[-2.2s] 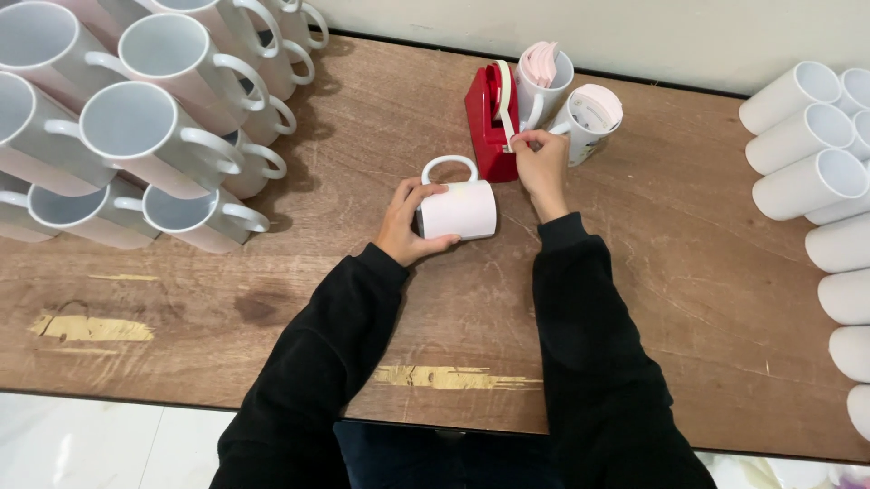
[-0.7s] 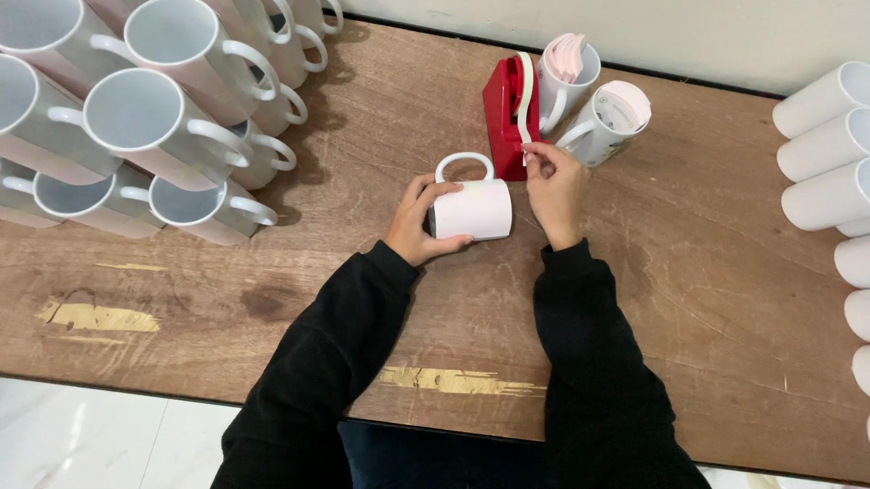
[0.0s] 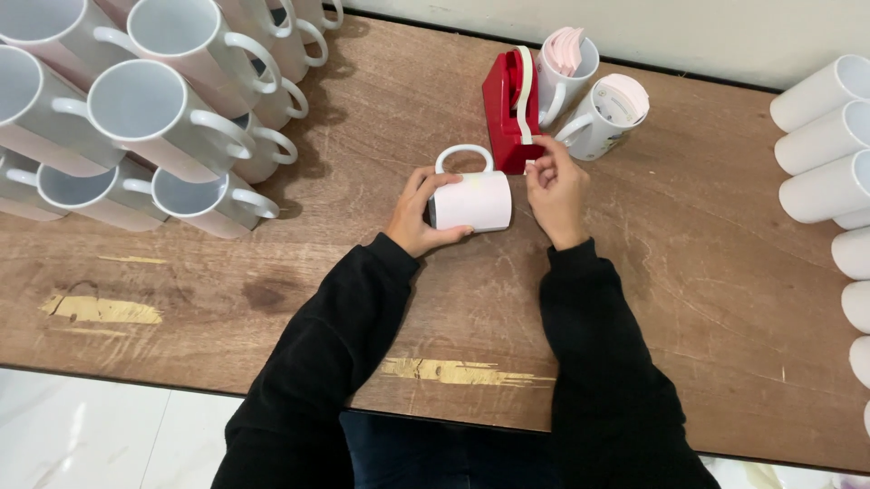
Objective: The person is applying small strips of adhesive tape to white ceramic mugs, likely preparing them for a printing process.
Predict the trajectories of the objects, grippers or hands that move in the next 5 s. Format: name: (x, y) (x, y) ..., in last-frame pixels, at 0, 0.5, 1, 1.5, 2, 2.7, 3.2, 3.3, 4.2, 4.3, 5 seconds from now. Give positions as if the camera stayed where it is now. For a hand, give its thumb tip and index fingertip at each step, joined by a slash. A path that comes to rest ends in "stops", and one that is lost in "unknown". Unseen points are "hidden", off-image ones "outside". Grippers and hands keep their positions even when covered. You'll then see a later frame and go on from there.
small strip of tape: (529, 166) (481, 228) (475, 226) (475, 227) hidden hidden hidden hidden hidden hidden hidden
left hand: (471, 232)/(458, 177) (471, 226)/(458, 171) (470, 227)/(457, 173) (470, 228)/(455, 171) (470, 241)/(457, 173) (461, 258)/(439, 168) (405, 173)/(432, 191) (424, 175)/(454, 190) (474, 241)/(471, 234) stops
right hand: (532, 168)/(535, 142) (485, 223)/(507, 204) (480, 219)/(497, 209) (461, 213)/(469, 174) (464, 235)/(473, 162) (496, 249)/(506, 176) (496, 239)/(506, 181) (504, 227)/(501, 194) (641, 107)/(637, 102) (643, 105)/(644, 94) (643, 100)/(649, 94)

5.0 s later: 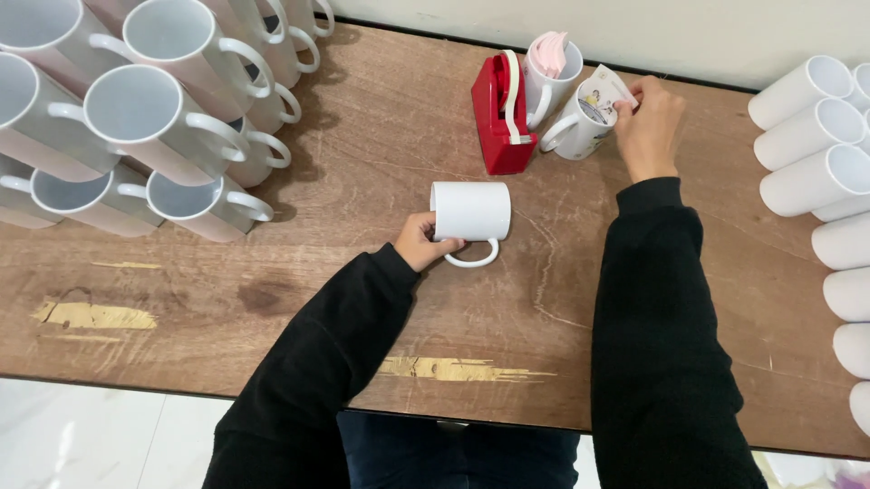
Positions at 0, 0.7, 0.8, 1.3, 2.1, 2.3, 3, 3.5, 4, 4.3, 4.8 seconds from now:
pale pink printed transfer paper: (608, 91) (483, 199) (473, 199) stops
left hand: (464, 242)/(461, 234) (461, 240)/(455, 234) (453, 231)/(451, 233) (448, 218)/(452, 233) (474, 217)/(469, 181) (477, 217)/(469, 182) stops
right hand: (622, 103)/(628, 97) (459, 219)/(453, 207) (452, 225)/(448, 203) (494, 214)/(489, 188) (497, 218)/(497, 180) (496, 220)/(501, 176) (497, 231)/(499, 174) (504, 214)/(503, 171) (498, 217)/(500, 174) (530, 151)/(534, 142) (517, 133)/(520, 128)

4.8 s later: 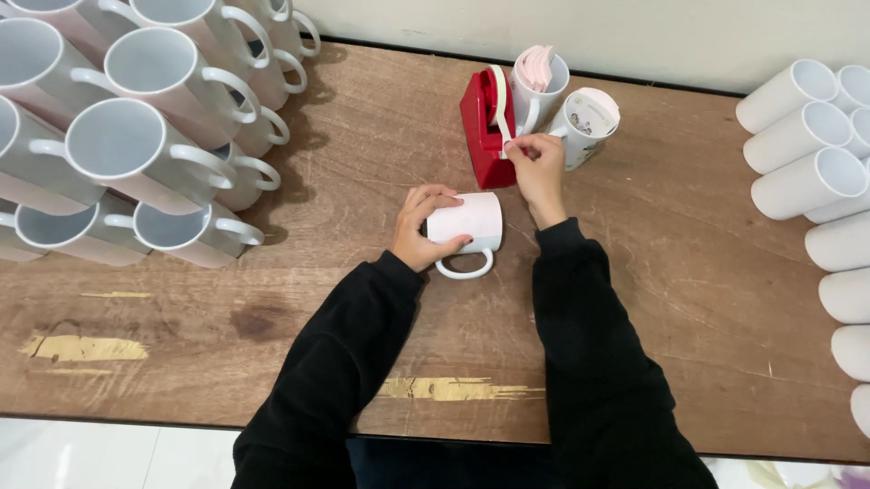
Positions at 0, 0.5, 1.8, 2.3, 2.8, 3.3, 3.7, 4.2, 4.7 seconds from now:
small strip of tape: hidden (507, 167) (463, 197) (461, 198) hidden hidden hidden hidden hidden
small strip of tape: hidden hidden hidden hidden hidden hidden hidden (505, 167) (494, 228)
right hand: (507, 147)/(510, 142) (509, 165)/(510, 166) (465, 200)/(468, 188) (468, 195)/(461, 203) (497, 211)/(491, 190) (508, 149)/(509, 146) (507, 156)/(508, 157) (509, 168)/(509, 172) (490, 220)/(492, 213)

